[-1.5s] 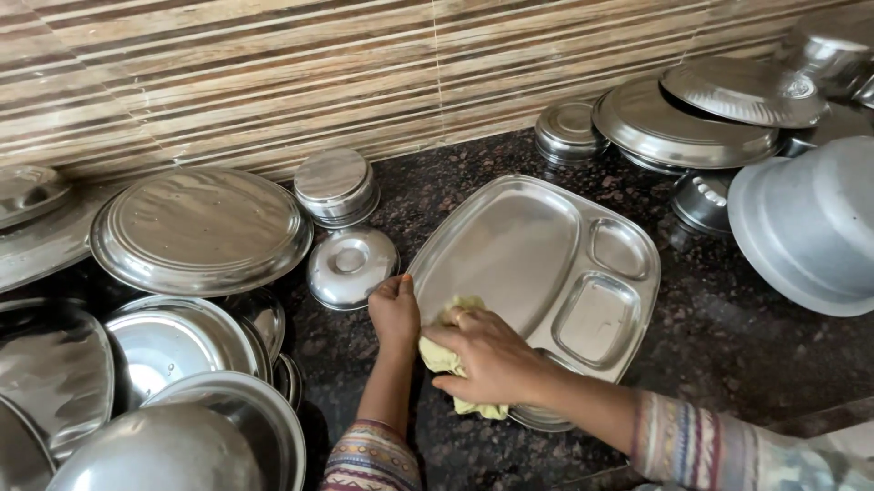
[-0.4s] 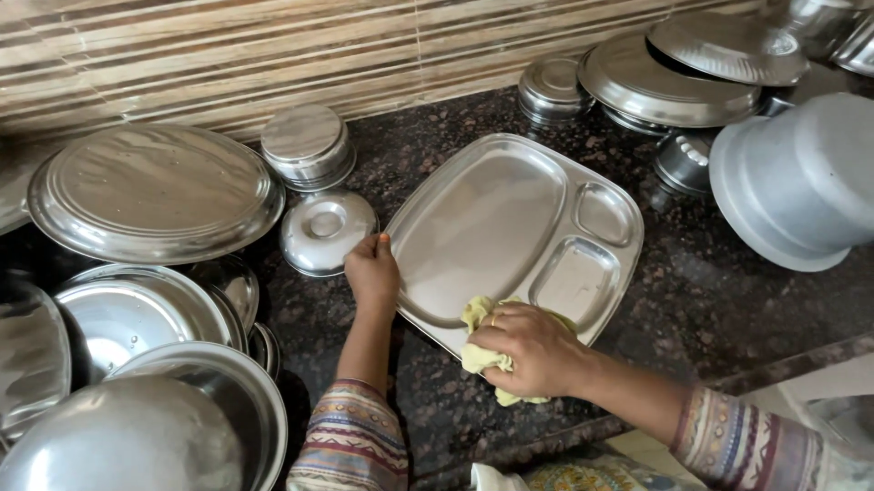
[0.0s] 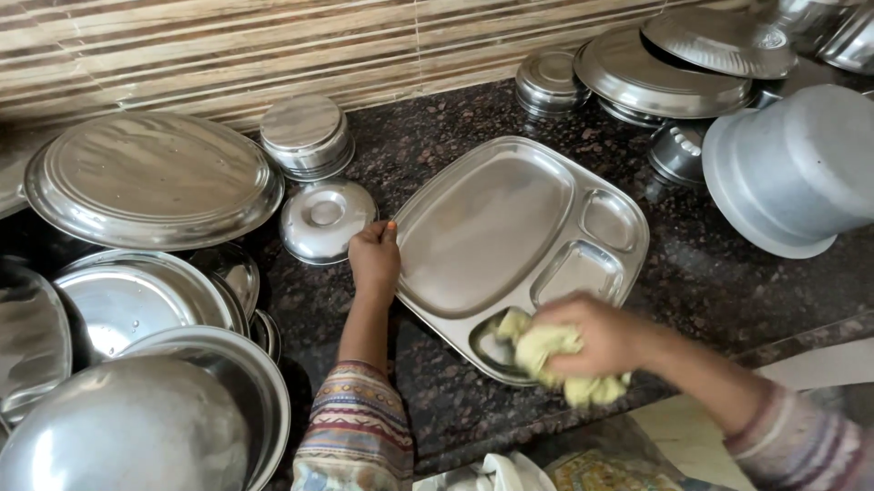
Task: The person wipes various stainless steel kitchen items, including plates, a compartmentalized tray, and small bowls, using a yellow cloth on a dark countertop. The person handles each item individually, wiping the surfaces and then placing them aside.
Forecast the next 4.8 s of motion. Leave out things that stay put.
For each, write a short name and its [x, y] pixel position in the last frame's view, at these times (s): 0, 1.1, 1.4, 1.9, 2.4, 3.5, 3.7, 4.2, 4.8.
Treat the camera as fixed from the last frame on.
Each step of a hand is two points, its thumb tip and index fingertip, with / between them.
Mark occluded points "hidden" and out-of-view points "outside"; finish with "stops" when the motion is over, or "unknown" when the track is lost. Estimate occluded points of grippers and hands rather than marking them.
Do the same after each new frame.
yellow cloth: [557, 357] [586, 296] [573, 260] [601, 223] [608, 212] [555, 266] [535, 302] [489, 182] [418, 268]
left hand: [394, 223]/[391, 225] [398, 233]/[390, 226] [399, 234]/[392, 227] [399, 233]/[390, 227] [399, 232]/[389, 224] [397, 227]/[389, 222] [397, 229]/[389, 224] [377, 215]/[383, 235] [340, 212]/[385, 224]
right hand: [546, 361]/[534, 348] [556, 305]/[560, 287] [574, 234]/[571, 216] [562, 278]/[593, 194] [580, 206]/[587, 188] [561, 298]/[551, 265] [546, 336]/[531, 294] [474, 210]/[484, 155] [434, 307]/[402, 280]

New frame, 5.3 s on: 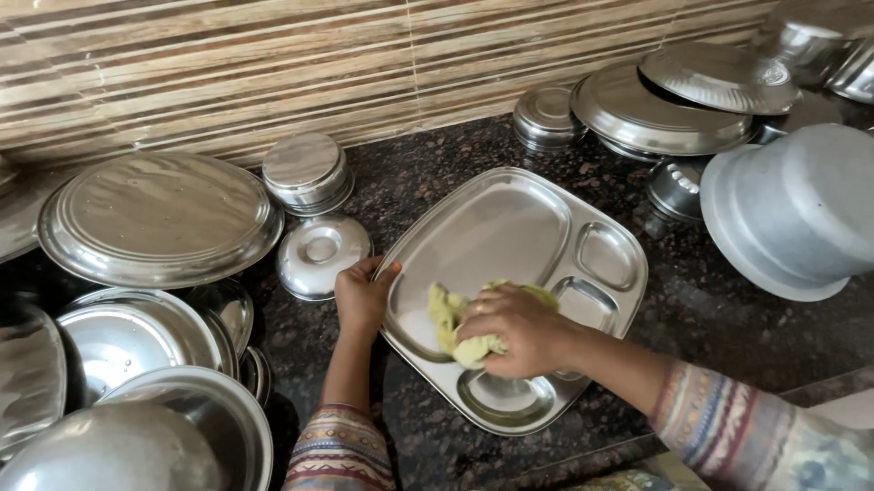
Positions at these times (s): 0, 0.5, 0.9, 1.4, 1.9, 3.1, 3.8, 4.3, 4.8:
steel compartment tray: [511, 297] [512, 301] [512, 301] [512, 301] [518, 304] [512, 326] [504, 328] [589, 296] [527, 231]
yellow cloth: [471, 323] [566, 292] [561, 293] [479, 325] [427, 290] [640, 269] [683, 323] [785, 232] [627, 193]
left hand: [399, 264]/[390, 261] [399, 266]/[385, 261] [394, 267]/[384, 262] [392, 264]/[384, 258] [390, 250]/[397, 278] [392, 263]/[378, 268] [448, 419]/[466, 374] [503, 357]/[517, 339] [413, 231]/[431, 222]
right hand: [491, 366]/[464, 346] [560, 315]/[563, 280] [555, 316]/[559, 278] [485, 380]/[471, 352] [422, 311]/[403, 284] [680, 239]/[649, 237] [700, 283]/[680, 289] [752, 197]/[726, 199] [625, 189]/[635, 155]

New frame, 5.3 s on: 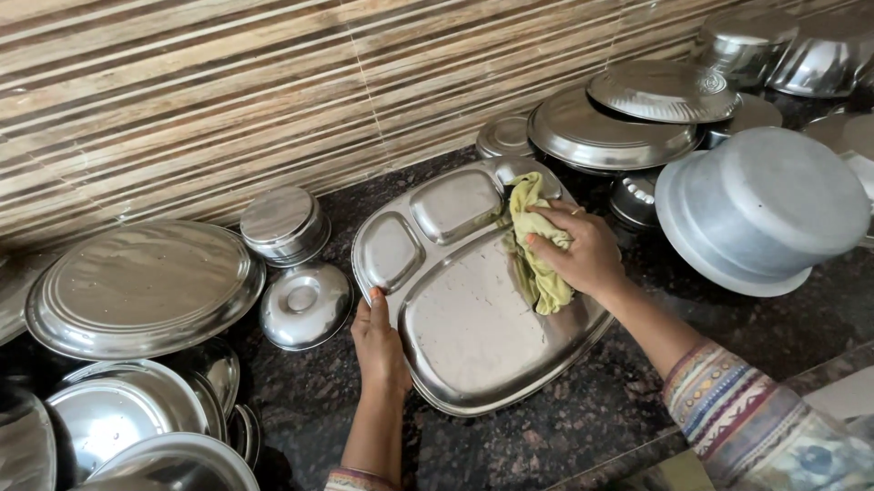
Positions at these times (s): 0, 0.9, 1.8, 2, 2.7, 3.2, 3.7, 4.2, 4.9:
steel compartment tray: [482, 284] [471, 284] [467, 279] [465, 275] [466, 272] [488, 266] [477, 269] [476, 275] [475, 262]
yellow cloth: [541, 240] [484, 371] [588, 256] [596, 269] [492, 346] [373, 243] [440, 182] [522, 226] [461, 277]
left hand: [374, 291]/[390, 281] [365, 291]/[382, 286] [393, 294]/[389, 289] [389, 292]/[389, 289] [397, 292]/[394, 285] [420, 302]/[401, 285] [415, 294]/[397, 281] stops
right hand: [528, 238]/[530, 210] [494, 427]/[475, 384] [580, 248]/[588, 230] [582, 272]/[605, 247] [480, 335]/[473, 305] [383, 294]/[362, 261] [438, 187]/[437, 162] [517, 225]/[526, 203] [458, 275]/[456, 263]

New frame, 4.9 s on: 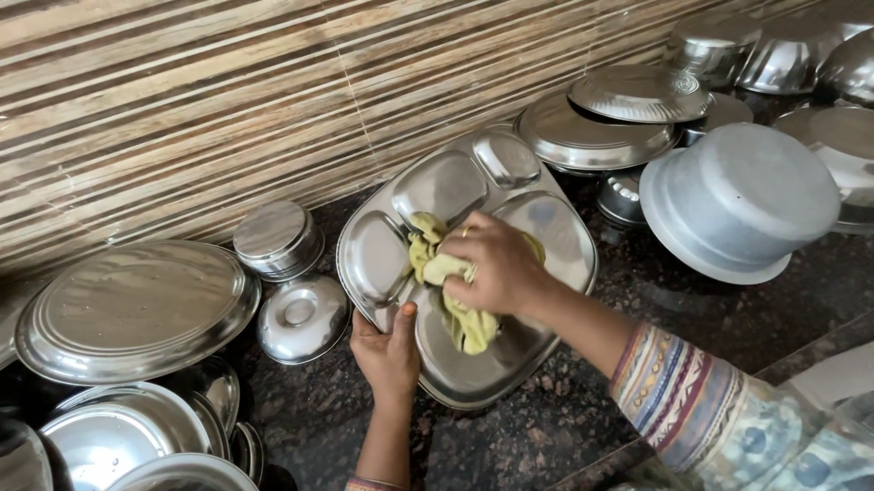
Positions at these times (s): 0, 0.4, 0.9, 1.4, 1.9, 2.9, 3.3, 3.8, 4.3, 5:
steel compartment tray: [467, 265] [463, 272] [463, 270] [461, 268] [451, 267] [448, 268] [439, 272] [462, 281] [483, 272] [475, 278]
yellow cloth: [453, 280] [512, 225] [546, 216] [419, 295] [428, 293] [448, 395] [544, 375] [549, 242] [375, 232] [526, 162]
left hand: [408, 301]/[388, 288] [415, 303]/[384, 288] [376, 301]/[382, 287] [333, 339]/[364, 285] [368, 313]/[376, 285] [376, 296]/[369, 291] [368, 293]/[361, 290] [386, 294]/[378, 288] [400, 303]/[389, 287] [398, 301]/[388, 286]
right hand: [451, 278]/[448, 266] [510, 218]/[510, 197] [540, 211]/[548, 189] [420, 339]/[395, 303] [425, 316]/[413, 278] [443, 430]/[434, 426] [542, 392]/[525, 372] [543, 244]/[547, 220] [372, 262]/[360, 228] [531, 123]/[537, 114]

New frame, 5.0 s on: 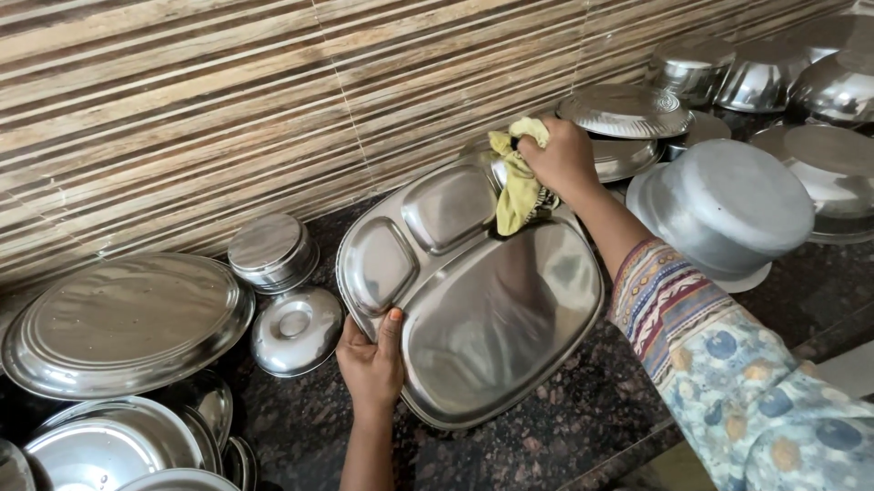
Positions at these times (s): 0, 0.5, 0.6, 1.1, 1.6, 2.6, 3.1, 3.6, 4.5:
steel compartment tray: [470, 289] [469, 293] [468, 293] [460, 294] [463, 299] [452, 299] [453, 305] [461, 303] [468, 314]
yellow cloth: [519, 177] [551, 230] [556, 240] [585, 285] [531, 342] [516, 286] [520, 285] [429, 332] [502, 261]
left hand: [394, 311]/[384, 297] [391, 309]/[382, 299] [390, 308]/[381, 298] [387, 304]/[376, 297] [386, 303]/[375, 300] [382, 306]/[373, 306] [378, 309]/[368, 310] [360, 306]/[364, 303] [385, 310]/[380, 316]
right hand: [523, 141]/[529, 132] [562, 202]/[570, 197] [562, 215]/[572, 206] [590, 263]/[596, 243] [518, 351]/[525, 322] [509, 270]/[511, 250] [521, 282]/[520, 235] [424, 362]/[416, 323] [496, 243]/[509, 231]

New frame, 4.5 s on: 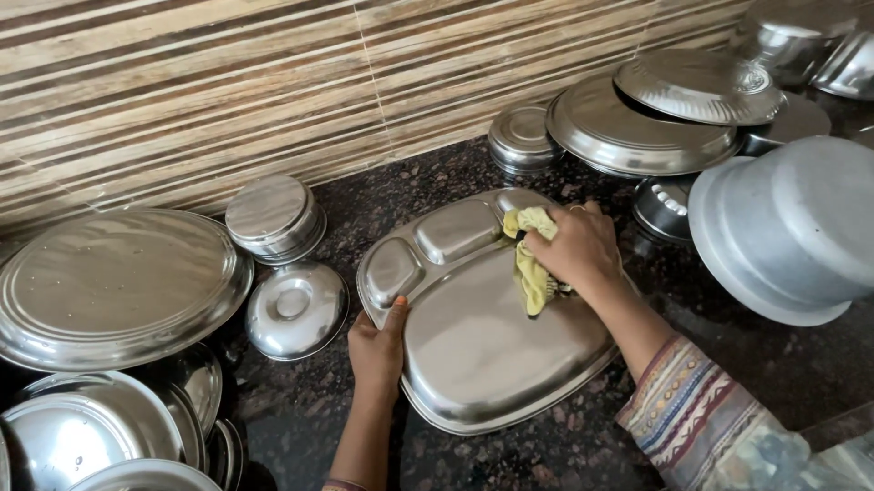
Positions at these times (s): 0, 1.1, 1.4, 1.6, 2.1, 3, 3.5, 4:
steel compartment tray: [490, 310] [501, 311] [512, 319] [513, 326] [499, 313] stops
yellow cloth: [534, 254] [513, 277] [434, 386] [501, 414] [452, 294] [508, 278] [475, 410] [587, 273]
left hand: [401, 299]/[395, 303] [389, 296]/[387, 299] [395, 299]/[396, 301] [397, 297]/[400, 302] [380, 301]/[383, 301] [369, 295]/[388, 303] stops
right hand: [530, 234]/[544, 220] [502, 286]/[511, 245] [434, 411]/[429, 376] [484, 411]/[458, 395] [459, 335]/[455, 280] [498, 282]/[505, 256] [486, 406]/[471, 407] [570, 245]/[575, 232]

